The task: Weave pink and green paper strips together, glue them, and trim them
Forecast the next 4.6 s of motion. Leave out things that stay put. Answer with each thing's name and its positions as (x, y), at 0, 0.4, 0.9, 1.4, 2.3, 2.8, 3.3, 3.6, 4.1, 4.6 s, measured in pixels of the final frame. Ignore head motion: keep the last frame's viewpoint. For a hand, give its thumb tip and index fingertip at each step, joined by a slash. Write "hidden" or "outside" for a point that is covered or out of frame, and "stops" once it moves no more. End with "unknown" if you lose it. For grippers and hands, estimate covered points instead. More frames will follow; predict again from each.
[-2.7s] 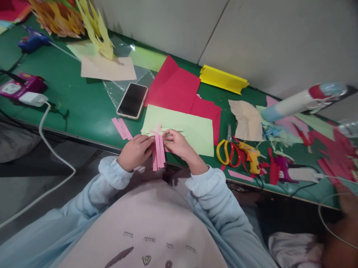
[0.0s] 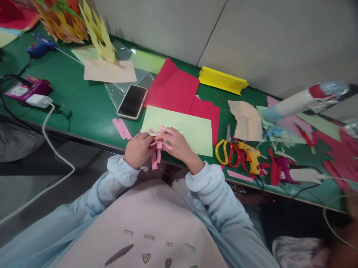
left hand: (153, 142)/(154, 144) (154, 140)/(153, 142) (152, 137)/(150, 143) (153, 139)/(150, 143) (143, 142)/(144, 140) (144, 148)/(150, 146) (143, 145)/(152, 144) (141, 148)/(151, 143) (150, 151)/(150, 148) (153, 145)/(152, 145)
right hand: (158, 141)/(156, 142) (161, 134)/(161, 135) (165, 141)/(164, 140) (162, 146)/(157, 146) (167, 144)/(165, 142) (168, 144)/(163, 139) (165, 139)/(159, 131) (165, 137)/(162, 131) (165, 131)/(167, 129) (163, 132)/(165, 129)

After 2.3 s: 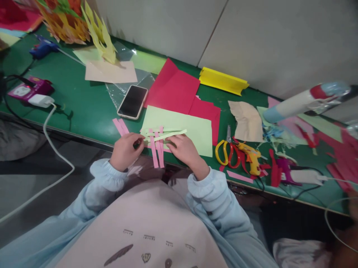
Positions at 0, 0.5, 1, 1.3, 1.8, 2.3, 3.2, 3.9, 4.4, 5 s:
left hand: (143, 141)/(144, 140) (144, 148)/(150, 145) (143, 145)/(152, 144) (141, 148)/(151, 143) (150, 150)/(150, 148) (153, 145)/(151, 145) (154, 154)/(156, 152) (151, 151)/(158, 147) (149, 149)/(154, 135) (147, 149)/(154, 138)
right hand: (167, 144)/(165, 142) (168, 144)/(163, 139) (165, 139)/(158, 131) (164, 137)/(162, 131) (165, 131)/(166, 129) (163, 132)/(165, 129) (162, 131)/(163, 129) (165, 138)/(167, 121) (159, 141)/(163, 131) (165, 136)/(167, 128)

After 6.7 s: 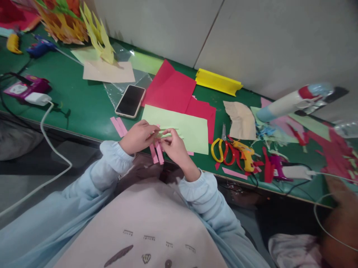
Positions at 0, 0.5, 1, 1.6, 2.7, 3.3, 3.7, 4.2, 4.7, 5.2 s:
left hand: (156, 134)/(160, 133) (166, 133)/(169, 128) (165, 125)/(162, 124) (161, 125)/(160, 124) (152, 131)/(156, 127) (154, 137)/(158, 134) (156, 133)/(158, 129) (158, 135)/(159, 131) (150, 151)/(157, 141) (152, 150)/(159, 144)
right hand: (161, 140)/(163, 135) (166, 146)/(165, 141) (158, 145)/(164, 143) (160, 137)/(161, 138) unknown

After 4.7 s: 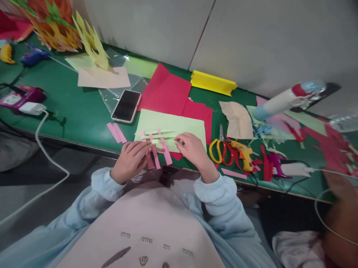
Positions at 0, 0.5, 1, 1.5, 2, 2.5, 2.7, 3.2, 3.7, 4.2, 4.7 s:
left hand: (147, 156)/(155, 146) (150, 155)/(156, 148) (152, 152)/(156, 149) (152, 151)/(155, 149) (157, 154)/(162, 150) (156, 155)/(164, 148) (158, 155)/(165, 147) (167, 168)/(172, 165) (142, 147)/(142, 140) (145, 150)/(147, 143) (134, 150)/(142, 143)
right hand: (177, 142)/(174, 143) (172, 145)/(171, 144) (168, 144)/(168, 146) (177, 144)/(178, 148) (170, 150)/(175, 148) (178, 146)/(174, 146) (174, 146)/(171, 145) (169, 148)/(163, 144) (165, 154)/(160, 152) (162, 156)/(158, 154) (154, 168)/(157, 157)

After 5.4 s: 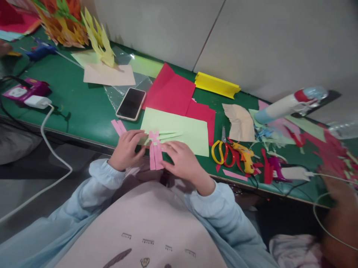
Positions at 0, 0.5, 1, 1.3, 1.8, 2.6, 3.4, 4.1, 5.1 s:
woven pink and green paper strips: (155, 142) (155, 141) (155, 142) (155, 142) (156, 142) (157, 145) (160, 149) (174, 133) (170, 134)
left hand: (144, 146)/(148, 135) (148, 144)/(150, 133) (145, 139)/(148, 131) (143, 138)/(147, 133) (138, 142)/(146, 137) (139, 150)/(157, 140) (147, 155)/(160, 141) (170, 134)/(170, 131) (158, 138)/(164, 135)
right hand: (160, 161)/(159, 145) (160, 146)/(159, 131) (160, 144)/(159, 135) (158, 146)/(158, 140) (152, 170)/(151, 147) (161, 160)/(151, 153) (161, 160)/(150, 153) (190, 122)/(185, 121) (170, 145)/(168, 136)

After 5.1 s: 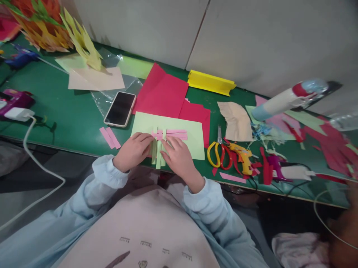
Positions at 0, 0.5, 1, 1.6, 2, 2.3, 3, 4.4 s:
woven pink and green paper strips: (162, 139) (161, 140) (163, 143) (162, 142) (162, 142) (163, 143) (163, 143) (169, 148)
left hand: (149, 145)/(155, 141) (148, 151)/(155, 145) (152, 152)/(157, 147) (143, 147)/(151, 145) (146, 149)/(154, 145) (146, 150)/(155, 146) (149, 150)/(158, 147) (150, 158)/(161, 151)
right hand: (162, 151)/(160, 141) (163, 160)/(161, 149) (169, 157)/(166, 151) (154, 170)/(154, 161) (158, 169)/(157, 168) (157, 174)/(156, 172) (166, 171)/(161, 160) (188, 163)/(181, 163)

